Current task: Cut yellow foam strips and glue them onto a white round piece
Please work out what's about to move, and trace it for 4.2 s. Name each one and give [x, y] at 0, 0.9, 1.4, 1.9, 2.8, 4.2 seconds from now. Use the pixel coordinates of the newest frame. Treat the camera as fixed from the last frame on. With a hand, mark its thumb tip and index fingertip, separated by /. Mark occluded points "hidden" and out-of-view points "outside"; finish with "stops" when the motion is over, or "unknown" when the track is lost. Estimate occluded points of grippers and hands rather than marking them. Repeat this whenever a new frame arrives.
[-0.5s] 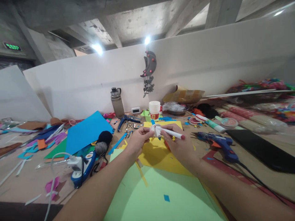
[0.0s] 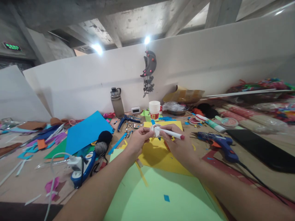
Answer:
left hand: [156, 131]/[153, 131] [156, 130]/[153, 131] [156, 131]/[154, 131] [155, 130]/[153, 131] [155, 131]/[153, 131] [152, 127]/[151, 128]

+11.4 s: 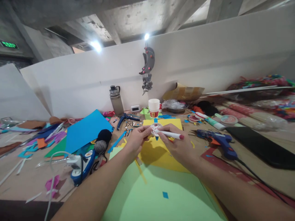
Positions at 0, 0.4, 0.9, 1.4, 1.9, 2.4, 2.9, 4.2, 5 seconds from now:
white marker with red end: [171, 134] [171, 135] [178, 130] [175, 131] [174, 131] [176, 131] [176, 131] [174, 132] [174, 132]
left hand: [153, 128]/[154, 129] [152, 127]/[153, 128] [149, 125]/[150, 127] [149, 125]/[150, 126] [149, 125]/[149, 125] [150, 126]/[151, 127] [152, 127]/[152, 127] [154, 129]/[155, 129] [154, 129]/[155, 128]
right hand: [159, 132]/[158, 132] [160, 133]/[158, 134] [165, 127]/[165, 129] [164, 129]/[163, 130] [163, 130]/[163, 131] [163, 130]/[162, 132] [165, 127]/[164, 129] [161, 129]/[161, 130] [162, 129]/[162, 131]

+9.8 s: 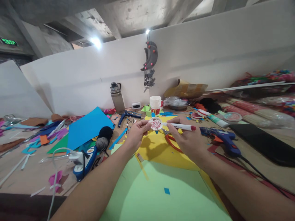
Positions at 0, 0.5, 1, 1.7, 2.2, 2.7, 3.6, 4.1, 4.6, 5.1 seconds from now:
white round piece with red drawing and blue tabs: [156, 124] [150, 120] [147, 132] stops
white marker with red end: [180, 126] [179, 125] [178, 120] [172, 124] [172, 124] [171, 124] [177, 130] [180, 130] [183, 128] [175, 126]
small translucent marker cap: [140, 157] [140, 157] [140, 157] [140, 157] [140, 157] [146, 140] [156, 129] [158, 127] [160, 126] [158, 128]
left hand: [152, 123]/[152, 123] [147, 120]/[146, 120] [147, 129]/[143, 133] [133, 152]/[137, 146] [143, 162]/[140, 156] [147, 145]/[145, 143] [157, 134]/[156, 130] [159, 131]/[158, 127] [160, 131]/[156, 128] [158, 132]/[156, 130]
right hand: [168, 124]/[168, 126] [169, 122]/[166, 121] [171, 118]/[169, 121] [165, 124]/[163, 124] [164, 124]/[166, 125] [164, 125]/[165, 125] [165, 124]/[169, 125] [166, 121]/[170, 124] [165, 121]/[169, 124] [165, 124]/[164, 124]

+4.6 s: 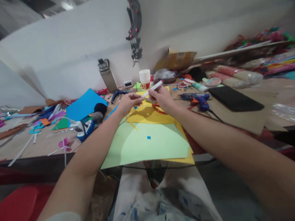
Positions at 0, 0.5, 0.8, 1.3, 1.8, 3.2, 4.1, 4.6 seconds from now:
white round piece with red drawing and blue tabs: [129, 101] [129, 101] [129, 101] [129, 101] [129, 101] [129, 101] [128, 99] [136, 92]
white marker with red end: [154, 87] [150, 88] [150, 88] [149, 89] [148, 86] [167, 86] [169, 89] [169, 89]
left hand: [143, 99]/[141, 98] [142, 100]/[142, 100] [142, 99]/[142, 101] [141, 99]/[141, 104] [142, 98]/[140, 101] [129, 91]/[129, 97] [125, 89]/[125, 93] [134, 91]/[136, 97]
right hand: [147, 89]/[151, 92] [146, 91]/[147, 92] [145, 91]/[146, 93] [145, 92]/[146, 93] [142, 94]/[143, 95] [167, 83]/[169, 79] [134, 106]/[131, 97] [139, 101]/[140, 86]

